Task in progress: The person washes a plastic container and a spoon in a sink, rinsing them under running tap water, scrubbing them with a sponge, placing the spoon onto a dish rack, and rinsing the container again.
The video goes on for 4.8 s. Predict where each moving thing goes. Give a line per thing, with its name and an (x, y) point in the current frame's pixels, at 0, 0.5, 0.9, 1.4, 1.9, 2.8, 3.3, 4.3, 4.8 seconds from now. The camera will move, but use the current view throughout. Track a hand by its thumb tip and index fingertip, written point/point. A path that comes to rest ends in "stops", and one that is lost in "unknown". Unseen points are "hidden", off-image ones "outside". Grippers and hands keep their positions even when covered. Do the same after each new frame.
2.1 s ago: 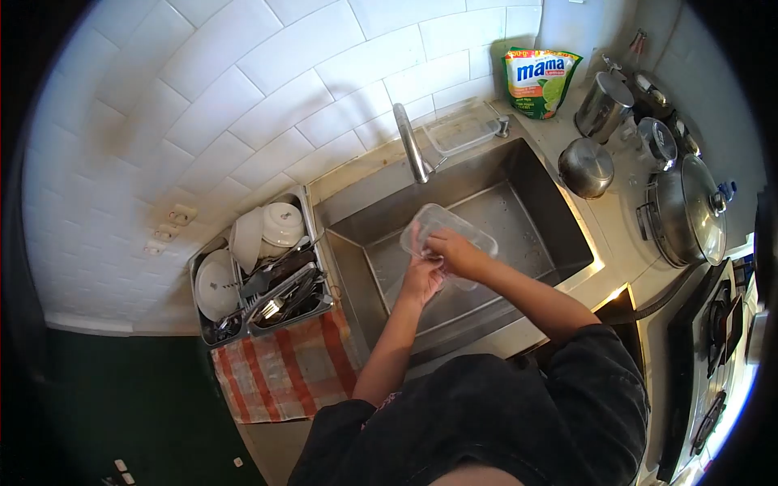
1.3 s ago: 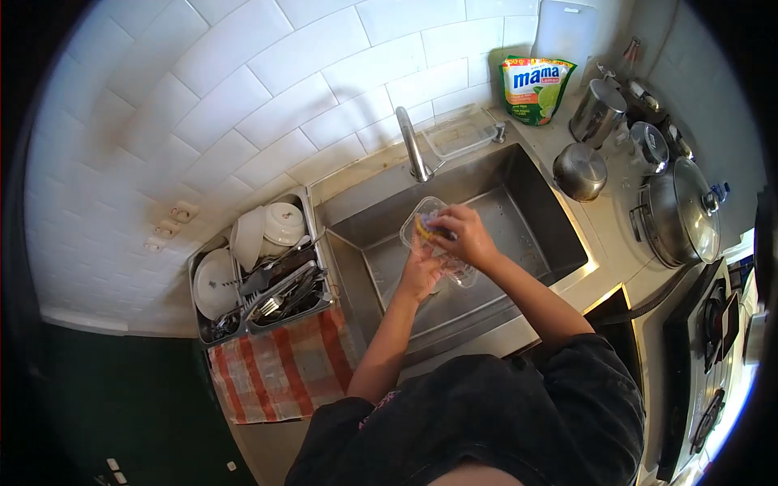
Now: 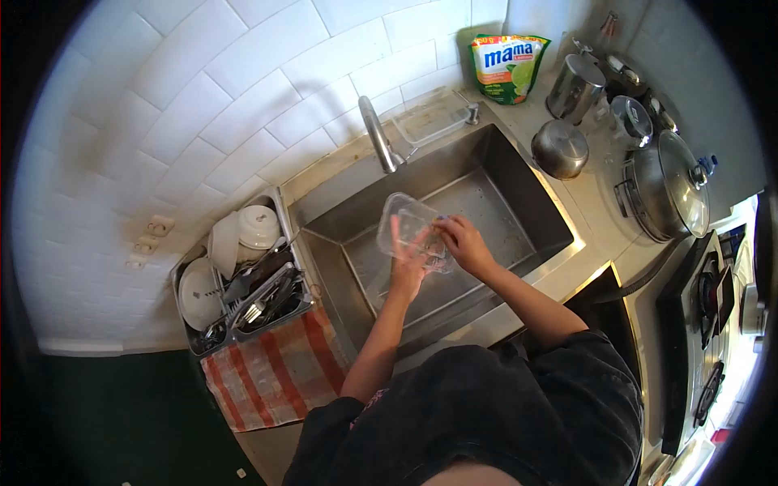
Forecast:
clear plastic lid: (417, 233) (458, 251) (440, 226) (440, 240) (482, 254) (478, 243) stops
white plastic spoon: hidden hidden hidden hidden (407, 283) (406, 273) (414, 246) (421, 248) (408, 244)
yellow sponge: hidden (486, 231) (443, 230) (466, 235) (434, 114) (439, 112) (422, 245) (427, 221) (451, 209)
purple scrubbing cloth: (451, 234) (489, 246) (479, 245) (468, 244) (452, 132) (451, 128) hidden hidden (401, 295)
left hand: (427, 255)/(400, 217) (428, 248)/(416, 229) (422, 243)/(414, 223) (438, 259)/(424, 237) (463, 273)/(459, 256) (400, 281)/(399, 274) (419, 251)/(416, 233) (425, 255)/(429, 255) (405, 253)/(407, 250)
right hand: (441, 235)/(438, 225) (478, 237)/(476, 239) (451, 233)/(447, 225) (465, 242)/(465, 238) (437, 109)/(435, 108) (434, 117)/(439, 108) (430, 243)/(425, 236) (426, 232)/(430, 224) (447, 214)/(443, 210)

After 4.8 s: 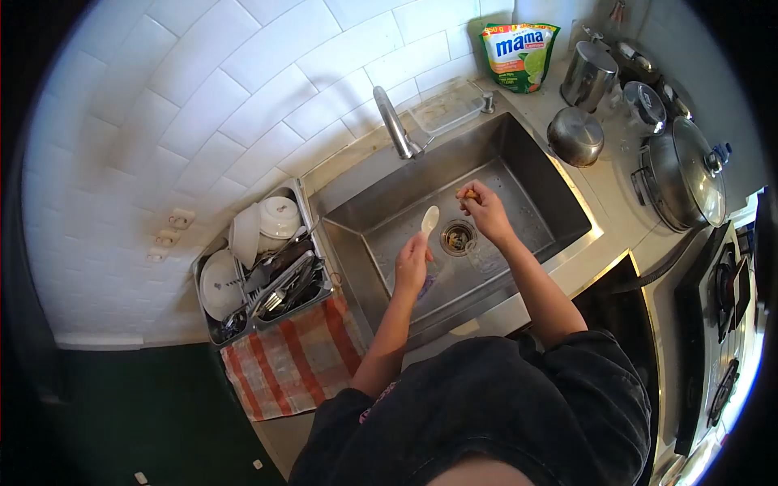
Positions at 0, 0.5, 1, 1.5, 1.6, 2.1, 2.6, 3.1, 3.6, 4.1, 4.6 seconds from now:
white plastic spoon: (427, 231) (429, 240) (431, 231) (433, 223) (434, 224) (427, 223) (415, 246) (455, 254) (467, 268) (468, 262) (468, 262)
yellow sponge: (468, 196) (459, 200) (450, 204) (441, 208) (445, 205) (434, 234) (424, 260) (456, 237) (470, 122) (442, 85) (447, 95)
purple scrubbing cloth: (425, 286) (425, 286) (425, 286) (425, 286) (425, 286) (425, 286) (425, 286) (425, 286) (425, 286) (424, 280) (416, 257)
left hand: (424, 240)/(426, 237) (436, 241)/(440, 235) (436, 242)/(444, 237) (435, 231)/(424, 225) (438, 233)/(432, 227) (421, 227)/(432, 218) (411, 245)/(421, 239) (459, 264)/(452, 256) (464, 258)/(461, 257) (417, 276)/(415, 272) (415, 267)/(407, 265)
right hand: (465, 200)/(461, 196) (443, 236)/(431, 222) (431, 233)/(425, 225) (423, 205)/(432, 219) (427, 199)/(438, 216) (430, 237)/(420, 219) (430, 262)/(425, 250) (454, 235)/(462, 234) (471, 116)/(465, 113) (445, 83)/(450, 76) (449, 101)/(452, 95)

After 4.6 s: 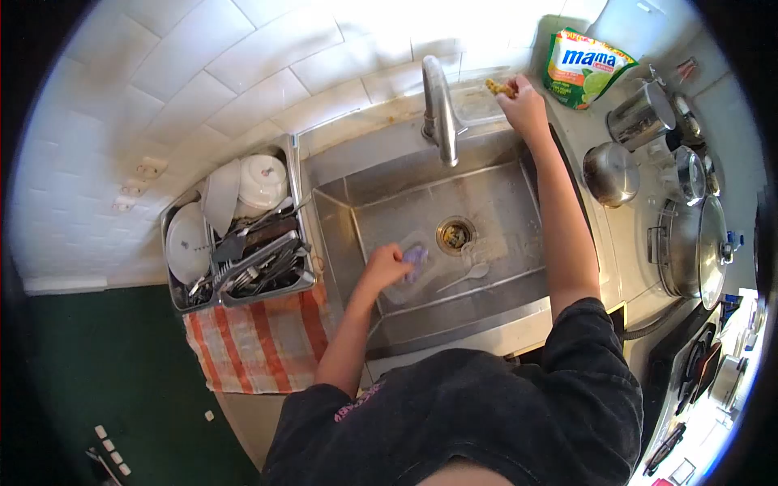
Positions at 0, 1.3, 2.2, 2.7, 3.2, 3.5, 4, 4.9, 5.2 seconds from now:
clear plastic container: (411, 266) (429, 236) (423, 225) (427, 227) (397, 246) (394, 247) (387, 247) (388, 247) (382, 227)
yellow sponge: (500, 89) (455, 248) (407, 250) (424, 240) (455, 261) hidden hidden hidden hidden
purple scrubbing cloth: (413, 259) (503, 271) (503, 271) (503, 271) (496, 273) (492, 273) (519, 263) (470, 107) (472, 84)
left hand: (408, 267)/(400, 262) (392, 256)/(395, 228) (419, 273)/(381, 240) (414, 273)/(382, 244) (404, 279)/(372, 247) (398, 276)/(366, 251) (386, 272)/(357, 251) (382, 273)/(355, 250) (387, 261)/(351, 237)
right hand: (501, 96)/(505, 89) (460, 242)/(453, 237) (412, 258)/(403, 235) (426, 249)/(416, 233) (443, 255)/(452, 260) (488, 258)/(488, 255) (518, 261)/(515, 255) (474, 95)/(476, 94) (477, 88)/(482, 79)

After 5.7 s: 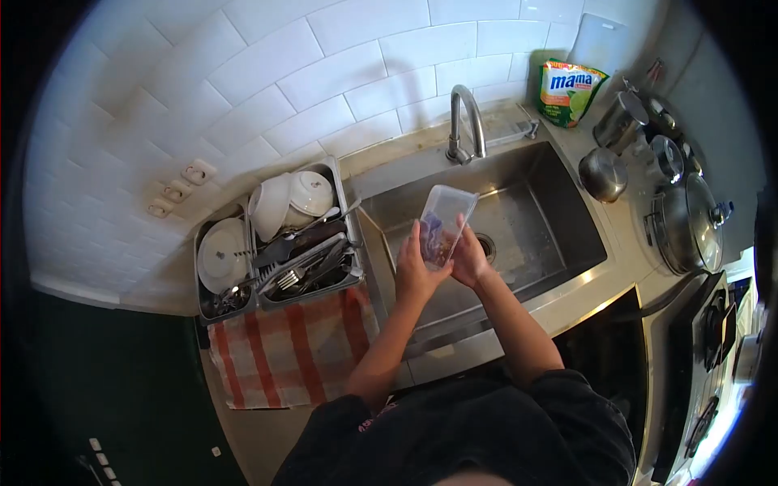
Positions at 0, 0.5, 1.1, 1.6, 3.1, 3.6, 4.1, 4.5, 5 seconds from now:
clear plastic container: (445, 225) (453, 236) (457, 234) (455, 240) (453, 233) (460, 230) (460, 245) (461, 246) (431, 237)
purple scrubbing cloth: (433, 233) (468, 235) (457, 242) (451, 249) (462, 243) (449, 248) (474, 231) (470, 246) (442, 271)
left hand: (453, 264)/(418, 222) (456, 279)/(426, 233) (465, 263)/(434, 223) (459, 270)/(432, 228) (461, 278)/(434, 229) (459, 275)/(431, 231) (459, 293)/(429, 246) (465, 287)/(440, 244) (401, 252)/(431, 251)
right hand: (469, 216)/(430, 224) (466, 219)/(458, 213) (453, 244)/(442, 233) (451, 241)/(439, 238) (459, 246)/(445, 235) (455, 247)/(442, 234) (464, 230)/(461, 223) (481, 242)/(463, 233) (444, 286)/(430, 273)

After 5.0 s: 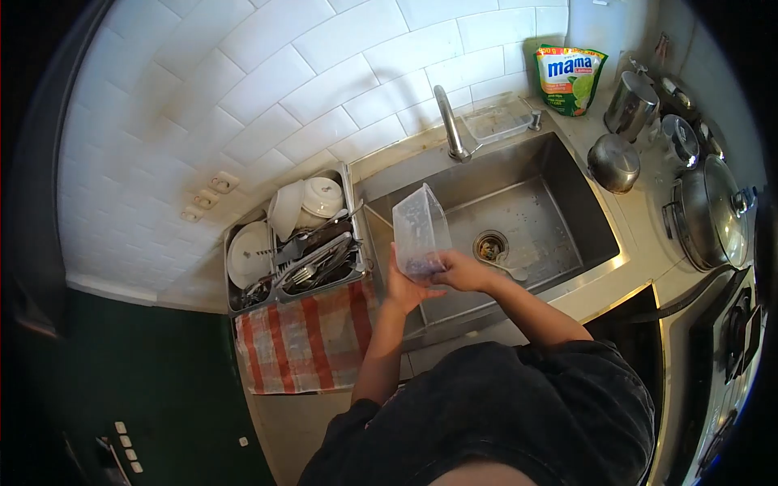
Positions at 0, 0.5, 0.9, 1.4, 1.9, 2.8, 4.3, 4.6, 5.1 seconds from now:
clear plastic container: (421, 233) (429, 253) (452, 248) (432, 237) (424, 233) (447, 235) (441, 246) (444, 258) (444, 258)
purple scrubbing cloth: (425, 265) (422, 286) (458, 200) (489, 113) (483, 125) (437, 222) (460, 233) (470, 233) (442, 245)
left hand: (393, 248)/(427, 248) (395, 260)/(423, 237) (418, 249)/(446, 242) (394, 242)/(422, 227) (389, 241)/(413, 225) (428, 240)/(447, 236) (408, 250)/(414, 232) (405, 251)/(418, 252) (436, 252)/(439, 233)
right hand: (431, 280)/(417, 268) (431, 300)/(418, 285) (436, 245)/(436, 237) (490, 118)/(490, 107) (483, 123)/(480, 118) (436, 228)/(434, 216) (453, 223)/(444, 220) (462, 224)/(456, 225) (438, 237)/(438, 231)

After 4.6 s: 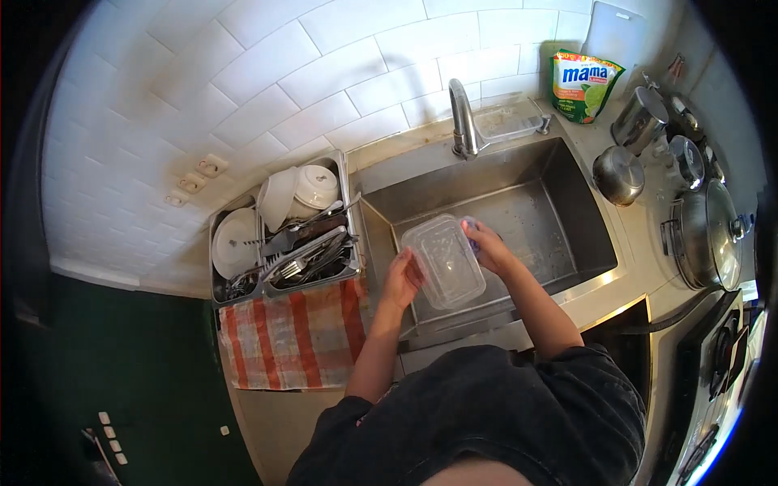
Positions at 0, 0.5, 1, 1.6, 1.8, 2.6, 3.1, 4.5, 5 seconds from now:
clear plastic container: (444, 260) (446, 261) (442, 267) (411, 236) (423, 237) (453, 230) (437, 227) (445, 228) (441, 236)
yellow sponge: hidden hidden hidden hidden (442, 229) (479, 148) (494, 111) (463, 230) hidden
purple scrubbing cloth: (472, 236) (445, 248) (436, 235) (458, 248) (465, 239) (486, 212) (488, 119) (450, 216) (436, 240)
left hand: (404, 251)/(417, 253) (437, 254)/(441, 234) (436, 257)/(444, 250) (382, 233)/(379, 226) (416, 237)/(412, 227) (446, 245)/(434, 214) (415, 247)/(418, 224) (438, 274)/(436, 231) (455, 265)/(420, 217)
right hand: (465, 226)/(457, 226) (442, 239)/(442, 233) (436, 232)/(436, 229) (461, 244)/(456, 230) (442, 244)/(438, 220) (484, 216)/(481, 211) (485, 116)/(490, 113) (459, 207)/(448, 203) (438, 249)/(429, 239)

